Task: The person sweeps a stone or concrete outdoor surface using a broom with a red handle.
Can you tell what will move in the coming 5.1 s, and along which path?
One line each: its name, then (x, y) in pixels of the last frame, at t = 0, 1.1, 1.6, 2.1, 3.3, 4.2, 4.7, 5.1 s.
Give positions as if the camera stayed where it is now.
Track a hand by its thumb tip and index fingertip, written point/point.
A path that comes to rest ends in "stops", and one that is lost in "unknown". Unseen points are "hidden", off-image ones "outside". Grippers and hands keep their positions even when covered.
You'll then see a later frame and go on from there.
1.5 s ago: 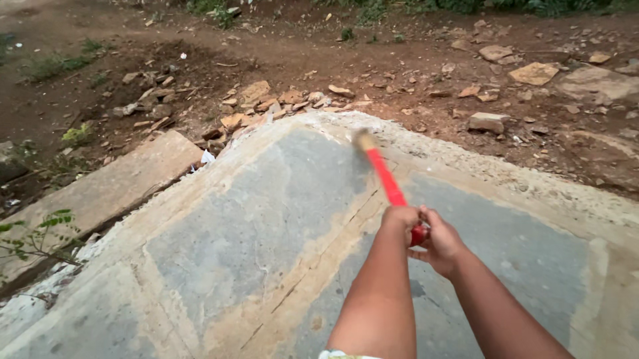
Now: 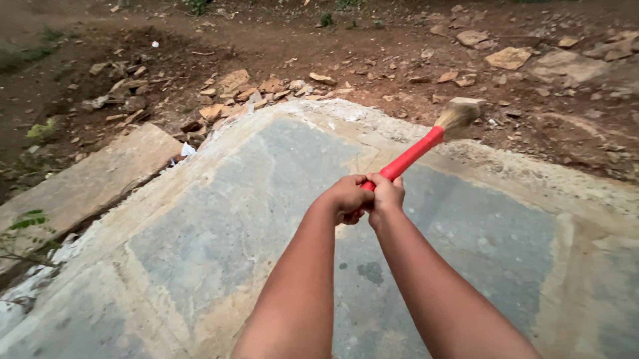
red-handled broom: (411, 156) (428, 171) (423, 173) (412, 185) (420, 203) (414, 177) (407, 179) (427, 180)
left hand: (374, 199)/(377, 188) (419, 202)/(420, 208) (432, 196)/(430, 208) (435, 205)/(426, 226) (447, 252)/(442, 257) (438, 188)/(431, 209) (425, 193)/(420, 210) (474, 203)/(453, 221)
right hand: (371, 174)/(382, 173) (428, 194)/(423, 185) (431, 203)/(421, 203) (411, 216)/(401, 218) (430, 250)/(413, 254) (415, 195)/(404, 206) (402, 199)/(392, 206) (439, 207)/(429, 215)

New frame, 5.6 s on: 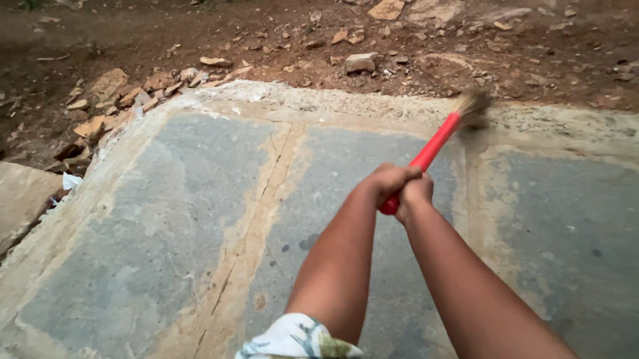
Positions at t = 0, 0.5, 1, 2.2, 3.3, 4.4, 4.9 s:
red-handled broom: (432, 148) (406, 143) (427, 154) (395, 140) (364, 148) (359, 144) (425, 136)
left hand: (419, 170)/(416, 182) (433, 173)/(417, 181) (426, 174)/(417, 185) (421, 162)/(405, 172) (419, 172)/(405, 188) (400, 164)/(395, 181) (413, 150)/(403, 169)
right hand: (414, 170)/(403, 170) (421, 171)/(405, 178) (418, 175)/(404, 178) (411, 164)/(394, 170) (383, 177)/(380, 186) (376, 172)/(369, 174) (403, 153)/(393, 153)

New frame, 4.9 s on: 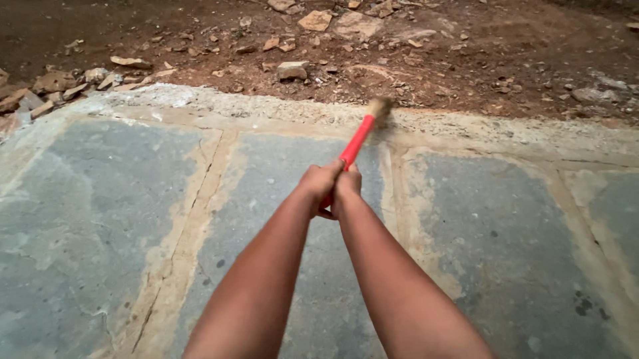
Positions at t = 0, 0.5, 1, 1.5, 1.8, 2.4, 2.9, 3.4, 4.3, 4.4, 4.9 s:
red-handled broom: (354, 146) (301, 152) (336, 155) (346, 160) (314, 151) (333, 154) (320, 142) (324, 155) (348, 157) (326, 154) (300, 153)
left hand: (343, 160)/(336, 177) (335, 171)/(327, 182) (335, 176)/(333, 186) (334, 178)/(334, 188) (330, 169)/(319, 180) (336, 170)/(335, 182) (337, 169)/(327, 178) (335, 173)/(327, 183) (346, 170)/(341, 187) (337, 169)/(333, 186) (326, 167)/(325, 180)
right hand: (336, 162)/(327, 163) (317, 174)/(308, 179) (332, 178)/(320, 177) (333, 180)/(323, 182) (324, 172)/(313, 174) (330, 175)/(320, 177) (332, 169)/(315, 172) (329, 176)/(315, 179) (341, 175)/(326, 175) (329, 173)/(315, 178) (311, 174)/(304, 178)

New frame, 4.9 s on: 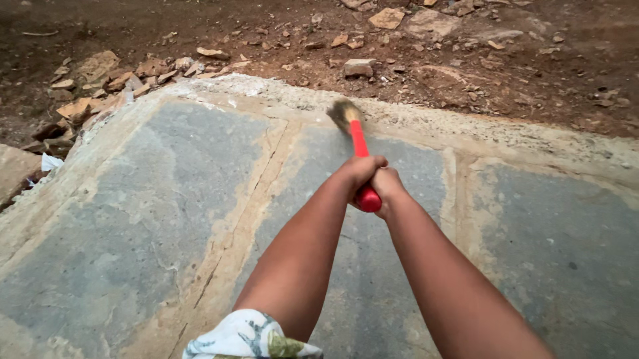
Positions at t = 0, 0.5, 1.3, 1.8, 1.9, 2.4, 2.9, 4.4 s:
red-handled broom: (359, 146) (409, 155) (407, 139) (363, 143) (361, 138) (409, 151) (372, 130) (411, 153)
left hand: (385, 162)/(381, 176) (400, 164)/(395, 180) (398, 160)/(386, 170) (392, 161)/(378, 172) (392, 161)/(378, 169) (402, 171)/(387, 172) (395, 158)/(381, 164) (397, 170)/(389, 176)
right hand: (367, 168)/(360, 171) (392, 166)/(376, 168) (393, 159)/(377, 158) (381, 164)/(369, 172) (382, 163)/(370, 169) (398, 169)/(381, 165) (386, 159)/(372, 163) (398, 170)/(384, 168)

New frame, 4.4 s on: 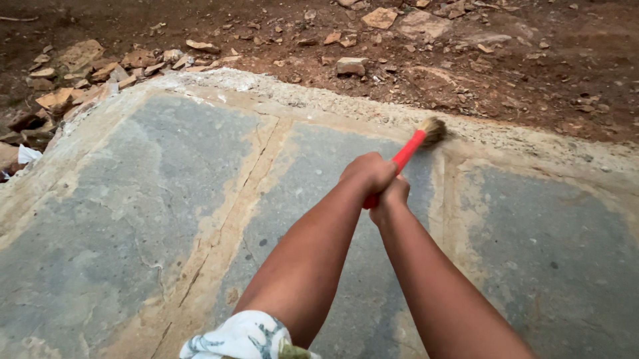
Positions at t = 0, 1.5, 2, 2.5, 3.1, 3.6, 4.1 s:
red-handled broom: (405, 154) (356, 143) (399, 138) (386, 153) (346, 142) (384, 137) (381, 150)
left hand: (391, 171)/(383, 177) (362, 164)/(356, 167) (395, 158)/(391, 158) (375, 170)/(374, 172) (356, 163)/(350, 166) (379, 161)/(374, 158) (374, 166)/(369, 168)
right hand: (392, 170)/(378, 168) (357, 163)/(344, 169) (395, 161)/(379, 158) (376, 168)/(363, 171) (352, 163)/(340, 171) (382, 160)/(368, 158) (373, 165)/(362, 167)

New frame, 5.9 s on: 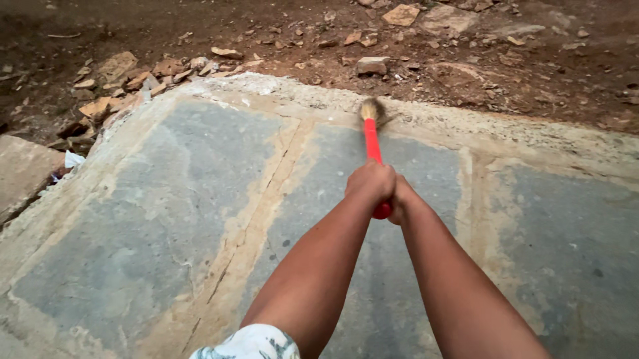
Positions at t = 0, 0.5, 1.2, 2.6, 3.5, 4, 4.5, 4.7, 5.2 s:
red-handled broom: (373, 148) (345, 144) (397, 147) (401, 149) (354, 141) (383, 143) (421, 156) (400, 149) (355, 139)
left hand: (383, 169)/(377, 175) (374, 168)/(365, 174) (398, 168)/(394, 176) (397, 166)/(389, 173) (375, 162)/(370, 174) (389, 163)/(382, 170) (403, 169)/(397, 179) (392, 168)/(385, 176) (376, 167)/(365, 174)
right hand: (376, 170)/(368, 179) (363, 168)/(353, 178) (398, 166)/(385, 169) (398, 165)/(386, 168) (367, 164)/(357, 174) (389, 163)/(375, 164) (406, 169)/(396, 166) (394, 169)/(380, 171) (365, 166)/(354, 170)

